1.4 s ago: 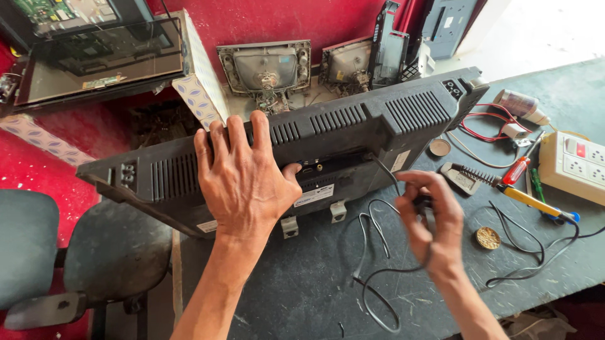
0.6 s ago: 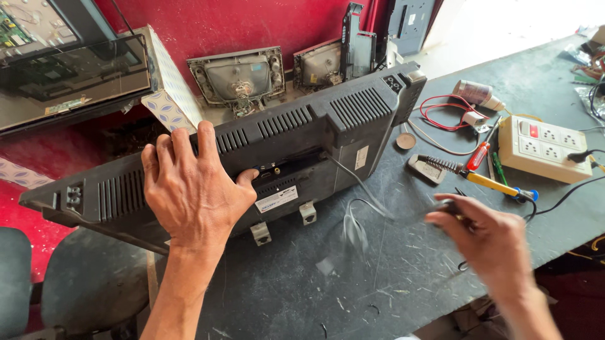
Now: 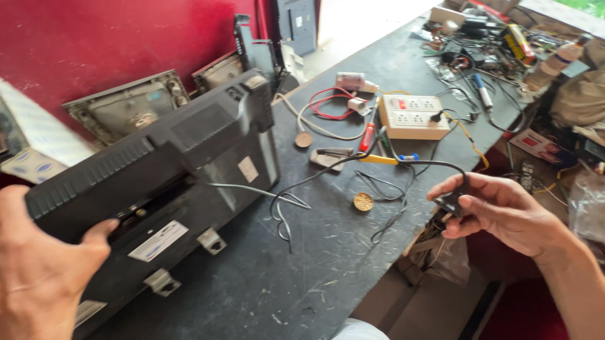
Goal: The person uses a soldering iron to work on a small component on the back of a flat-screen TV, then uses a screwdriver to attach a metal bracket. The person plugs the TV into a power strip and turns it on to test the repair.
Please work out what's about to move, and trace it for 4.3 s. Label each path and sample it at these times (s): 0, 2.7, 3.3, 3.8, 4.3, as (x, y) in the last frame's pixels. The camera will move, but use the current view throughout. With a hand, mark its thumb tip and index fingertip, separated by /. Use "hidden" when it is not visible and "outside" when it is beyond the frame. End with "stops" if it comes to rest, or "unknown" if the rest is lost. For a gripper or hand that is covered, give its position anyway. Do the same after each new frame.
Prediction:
black flat-screen TV: (142, 194) hidden (135, 220) (124, 223) (117, 228)
black power plug with cord: (448, 203) (445, 95) (442, 104) stops
right hand: (466, 197)/(439, 193) (434, 105)/(427, 106) (414, 97)/(411, 80) (298, 135)/(283, 66) (276, 138)/(256, 73)

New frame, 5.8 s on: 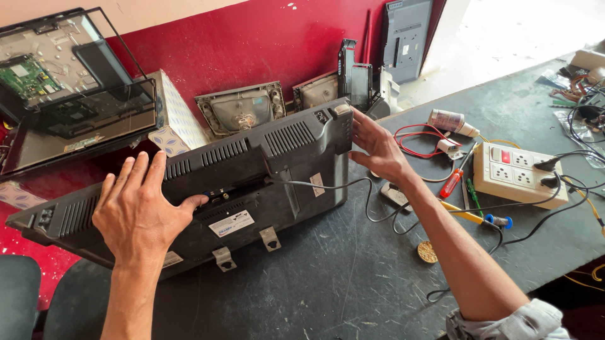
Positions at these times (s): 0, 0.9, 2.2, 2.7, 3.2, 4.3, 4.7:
black flat-screen TV: (203, 191) (205, 188) (207, 242) (252, 307) (270, 312) (296, 234) (273, 251)
left hand: (201, 198)/(158, 153) (202, 199)/(158, 154) (206, 252)/(185, 203) outside/(226, 300) outside/(250, 332) (291, 313)/(262, 297) outside
right hand: (349, 158)/(348, 105) (354, 125)/(352, 110) (378, 176)/(379, 150) (421, 262)/(418, 229) (440, 287)/(434, 261) (430, 281)/(430, 253) (560, 198)/(557, 186)

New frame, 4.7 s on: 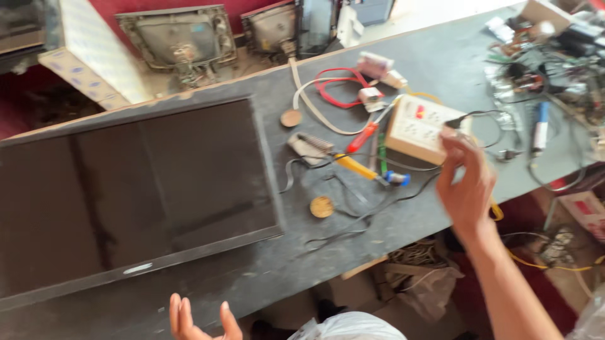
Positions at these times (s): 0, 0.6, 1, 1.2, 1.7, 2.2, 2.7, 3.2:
black power plug with cord: (455, 122) (442, 127) (456, 112) (480, 95) (582, 24) outside (476, 109) (460, 115)
left hand: (221, 299)/(182, 299) (234, 309)/(214, 304) (233, 311)/(223, 304) (234, 311)/(228, 303) (303, 256)/(300, 245) (407, 253)/(404, 244) (443, 314)/(442, 289) (443, 305)/(451, 269)
right hand: (447, 153)/(445, 140) (440, 130)/(441, 121) (453, 112)/(454, 107) (471, 98)/(471, 94) (584, 53)/(572, 55) unknown

